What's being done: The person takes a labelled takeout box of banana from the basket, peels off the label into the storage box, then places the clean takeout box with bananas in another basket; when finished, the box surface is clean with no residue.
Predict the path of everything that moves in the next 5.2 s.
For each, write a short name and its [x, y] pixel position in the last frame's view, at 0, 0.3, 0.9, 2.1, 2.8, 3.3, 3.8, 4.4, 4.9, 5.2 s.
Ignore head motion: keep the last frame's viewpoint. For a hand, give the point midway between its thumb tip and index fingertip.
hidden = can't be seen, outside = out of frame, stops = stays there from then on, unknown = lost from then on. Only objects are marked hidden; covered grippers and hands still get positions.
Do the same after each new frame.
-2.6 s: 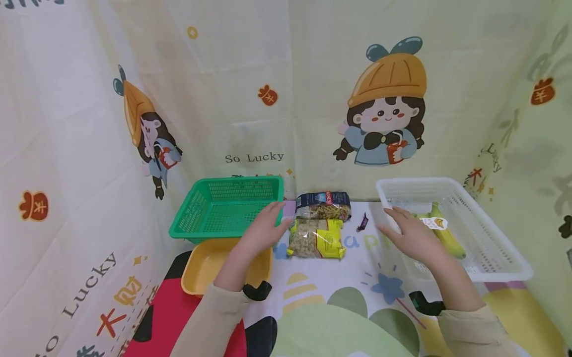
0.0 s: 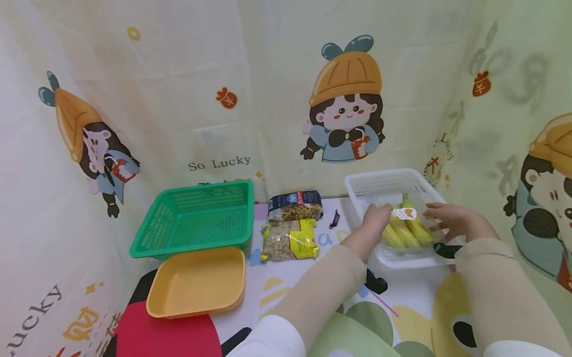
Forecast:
clear plastic box of bananas: [405, 225] [405, 225] [405, 212] [342, 209] [319, 231] [311, 242] [308, 242] [300, 234] [298, 224] [300, 226]
white banana label sticker: [404, 213] [404, 213] [403, 199] [341, 198] [322, 219] [310, 229] [307, 231] [300, 221] [298, 212] [299, 214]
left hand: [385, 208] [390, 212] [391, 200] [313, 205] [271, 196] [281, 196] [283, 202] [270, 200] [260, 203] [260, 205]
right hand: [429, 209] [426, 209] [426, 194] [365, 189] [341, 203] [326, 210] [321, 210] [330, 201] [334, 193] [334, 193]

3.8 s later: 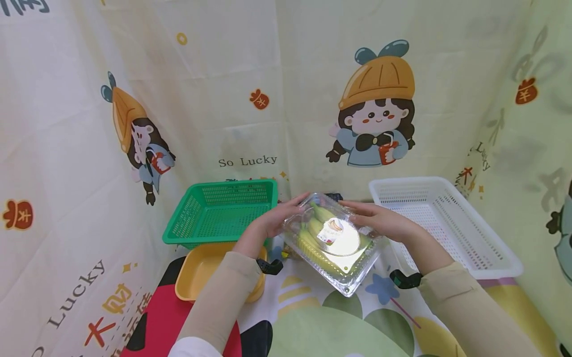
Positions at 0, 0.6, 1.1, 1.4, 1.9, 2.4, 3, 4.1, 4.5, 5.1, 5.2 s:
clear plastic box of bananas: [332, 242] [324, 233] [323, 224] [325, 226] [323, 235] [327, 255] [328, 266] [328, 277] stops
white banana label sticker: [331, 231] [324, 221] [322, 212] [323, 214] [323, 226] [326, 245] [328, 258] [328, 268] stops
left hand: [308, 202] [295, 199] [285, 201] [285, 203] [286, 208] [288, 228] [290, 238] [294, 247] stops
right hand: [346, 211] [355, 204] [360, 196] [359, 196] [357, 204] [355, 224] [351, 235] [347, 241] [340, 246] [334, 282] [334, 282]

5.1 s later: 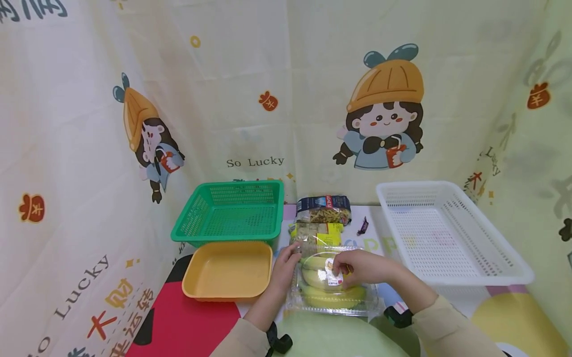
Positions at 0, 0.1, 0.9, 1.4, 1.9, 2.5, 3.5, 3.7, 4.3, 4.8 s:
white banana label sticker: [333, 271] [333, 271] [332, 268] [332, 266] [333, 265] [342, 244] [337, 245] [337, 241] [336, 243] [329, 239]
left hand: [300, 249] [300, 249] [300, 249] [301, 250] [300, 249] [300, 249] [253, 232] [225, 230] [190, 252] [196, 254]
right hand: [339, 285] [340, 284] [338, 280] [338, 270] [337, 266] [342, 253] [341, 246] [341, 241] [338, 245] [331, 238]

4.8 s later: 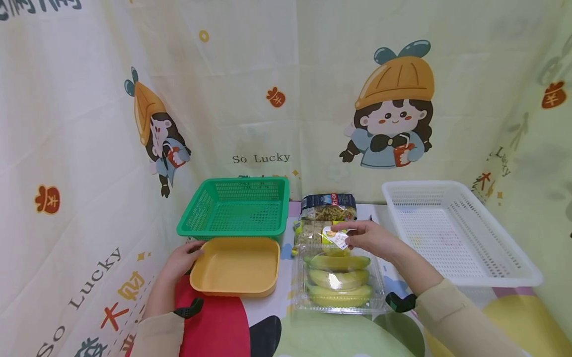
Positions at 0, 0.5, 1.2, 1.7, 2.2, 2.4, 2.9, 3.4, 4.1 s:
white banana label sticker: [335, 237] [299, 234] [241, 250] [229, 260] [237, 264] [239, 263] [241, 262] [241, 262] [234, 263]
right hand: [338, 237] [303, 233] [242, 252] [231, 262] [240, 266] [240, 265] [250, 265] [252, 264] [299, 241]

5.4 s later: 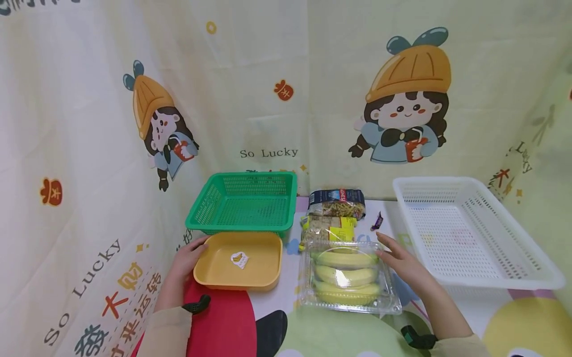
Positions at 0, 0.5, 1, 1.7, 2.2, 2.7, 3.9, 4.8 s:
clear plastic box of bananas: [347, 276] [347, 276] [347, 276] [347, 278] [347, 277] [345, 269] [312, 227] [287, 202]
left hand: [206, 241] [202, 236] [290, 239] [306, 248] [307, 247] [305, 239] [272, 202] [246, 185]
right hand: [380, 243] [383, 247] [382, 248] [379, 249] [380, 248] [380, 241] [354, 207] [325, 182]

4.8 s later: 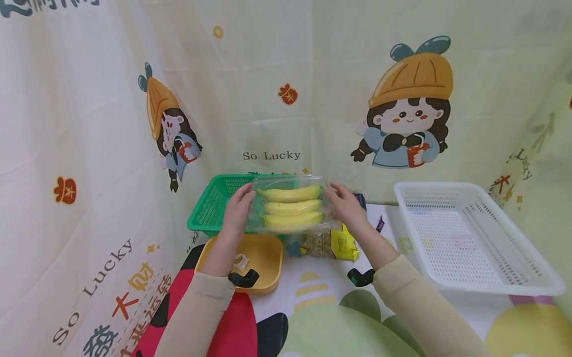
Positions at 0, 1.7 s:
clear plastic box of bananas: [291, 204] [257, 209]
right hand: [328, 185] [273, 190]

